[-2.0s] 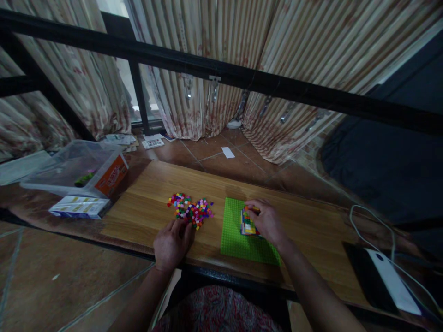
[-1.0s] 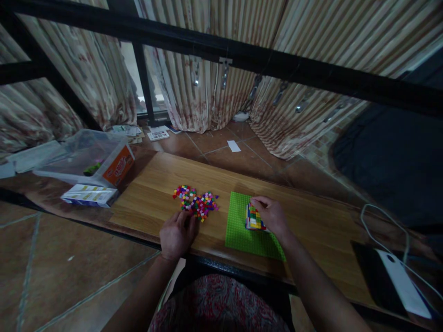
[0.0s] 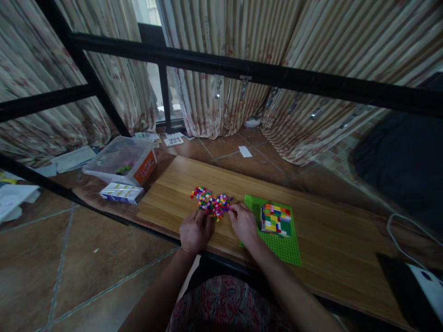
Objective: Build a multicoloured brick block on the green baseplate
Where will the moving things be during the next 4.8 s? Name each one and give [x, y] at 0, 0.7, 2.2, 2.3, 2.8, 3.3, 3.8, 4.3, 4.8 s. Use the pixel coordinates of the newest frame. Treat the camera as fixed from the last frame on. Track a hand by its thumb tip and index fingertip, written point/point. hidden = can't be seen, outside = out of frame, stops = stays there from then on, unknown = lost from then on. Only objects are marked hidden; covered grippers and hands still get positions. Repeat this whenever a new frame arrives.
small red brick: [229, 208] [268, 206] [270, 205] [270, 206] hidden hidden hidden hidden hidden
small pink brick: hidden hidden hidden hidden hidden hidden [229, 204] [256, 214] [274, 209]
right hand: [231, 211]/[228, 210] [274, 209]/[269, 210] [272, 206]/[271, 204] [271, 206]/[271, 204] [278, 206]/[277, 201] [234, 210]/[229, 208] [231, 207]/[228, 209] [260, 218]/[252, 215] [276, 212]/[273, 211]

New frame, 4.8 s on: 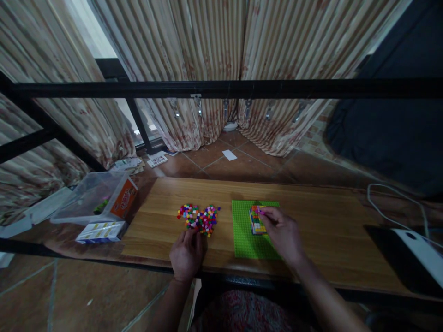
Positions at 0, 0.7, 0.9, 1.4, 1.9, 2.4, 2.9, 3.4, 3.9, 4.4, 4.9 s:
small pink brick: [260, 211] [252, 210] [252, 210] [251, 211] [252, 210] [252, 211] [254, 208] stops
left hand: [198, 234]/[197, 234] [200, 234]/[199, 233] [201, 235]/[199, 234] [200, 235]/[199, 235] [200, 235]/[199, 234] [201, 235]/[199, 234] [200, 235]/[199, 233] [199, 235]/[198, 232] [198, 233]/[196, 228] [251, 207]/[251, 206] [256, 207]/[256, 205]
right hand: [261, 215]/[259, 213] [255, 212]/[253, 215] [256, 211]/[253, 214] [255, 211]/[253, 214] [254, 211]/[251, 213] [254, 210]/[252, 212] [255, 210]/[252, 204] [255, 212]/[254, 204] [297, 218]/[293, 214] [297, 225]/[291, 221] [296, 225]/[290, 222]

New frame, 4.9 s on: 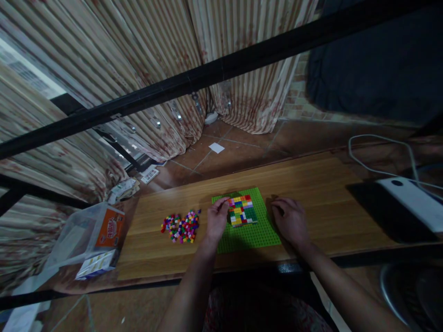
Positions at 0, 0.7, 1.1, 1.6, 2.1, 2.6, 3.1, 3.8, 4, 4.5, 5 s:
small magenta brick: hidden hidden hidden [171, 240] [210, 226] [224, 211] [232, 207] stops
left hand: [229, 202]/[231, 200] [219, 217]/[222, 212] [173, 249]/[175, 246] [176, 242]/[176, 244] [211, 227]/[211, 228] [225, 213]/[229, 212] [230, 209]/[236, 209] [231, 211]/[236, 211] [231, 212]/[237, 209] [230, 214]/[237, 210] [205, 233]/[210, 228]

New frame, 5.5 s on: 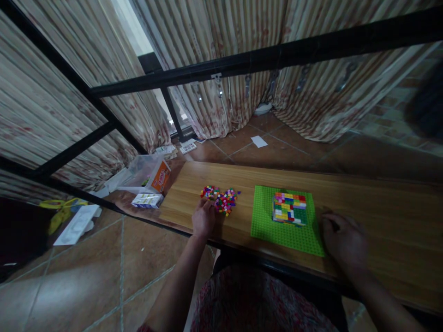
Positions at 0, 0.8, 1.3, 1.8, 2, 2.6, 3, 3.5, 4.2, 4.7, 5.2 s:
small light pink brick: hidden [207, 197] [232, 200] [266, 197] [269, 196] [276, 197] stops
left hand: [212, 206]/[216, 204] [214, 203]/[215, 204] [235, 202]/[234, 201] [269, 200]/[270, 200] [273, 199]/[273, 198] [278, 199]/[280, 201] [278, 200]/[278, 198] [278, 195]/[277, 199] [278, 197]/[277, 200] [222, 212]/[224, 211] [217, 212]/[218, 210]

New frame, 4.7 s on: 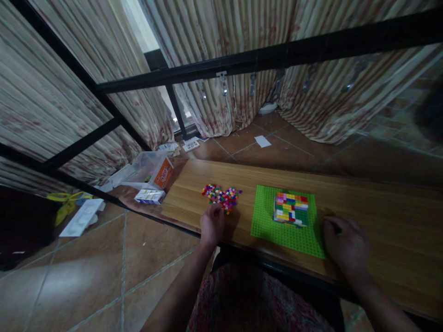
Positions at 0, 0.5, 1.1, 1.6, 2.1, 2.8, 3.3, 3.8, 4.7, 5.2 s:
small dark brick: hidden hidden [225, 205] [271, 203] [278, 202] stops
small white brick: hidden hidden hidden hidden hidden hidden hidden hidden [214, 198] [272, 232]
left hand: [223, 210]/[225, 210] [218, 210]/[218, 208] [227, 208]/[228, 208] [274, 204]/[276, 204] [282, 201]/[281, 201] [282, 201]/[280, 201] [280, 202]/[279, 202] [230, 210]/[231, 209] [215, 203]/[217, 203] [276, 233]/[271, 234]

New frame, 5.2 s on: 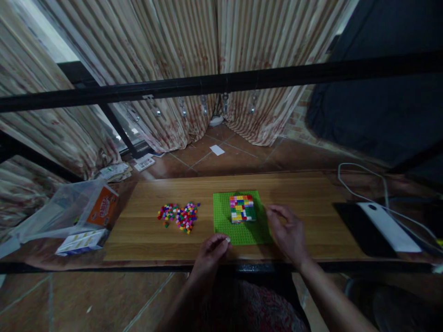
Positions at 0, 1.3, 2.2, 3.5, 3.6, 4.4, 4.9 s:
small white brick: [228, 240] [228, 202] [233, 206] hidden hidden hidden hidden
small coloured brick: hidden hidden hidden hidden hidden [194, 225] [203, 229]
left hand: [231, 241]/[229, 242] [229, 203]/[229, 203] [233, 203]/[231, 205] [139, 225]/[139, 223] [145, 222]/[144, 218] [151, 221]/[152, 217] [150, 221]/[151, 218]
right hand: [271, 213]/[267, 210] [236, 205]/[235, 205] [234, 205]/[236, 203] [218, 251]/[215, 255] [214, 242]/[210, 245] [195, 227]/[194, 229] [205, 229]/[204, 232]

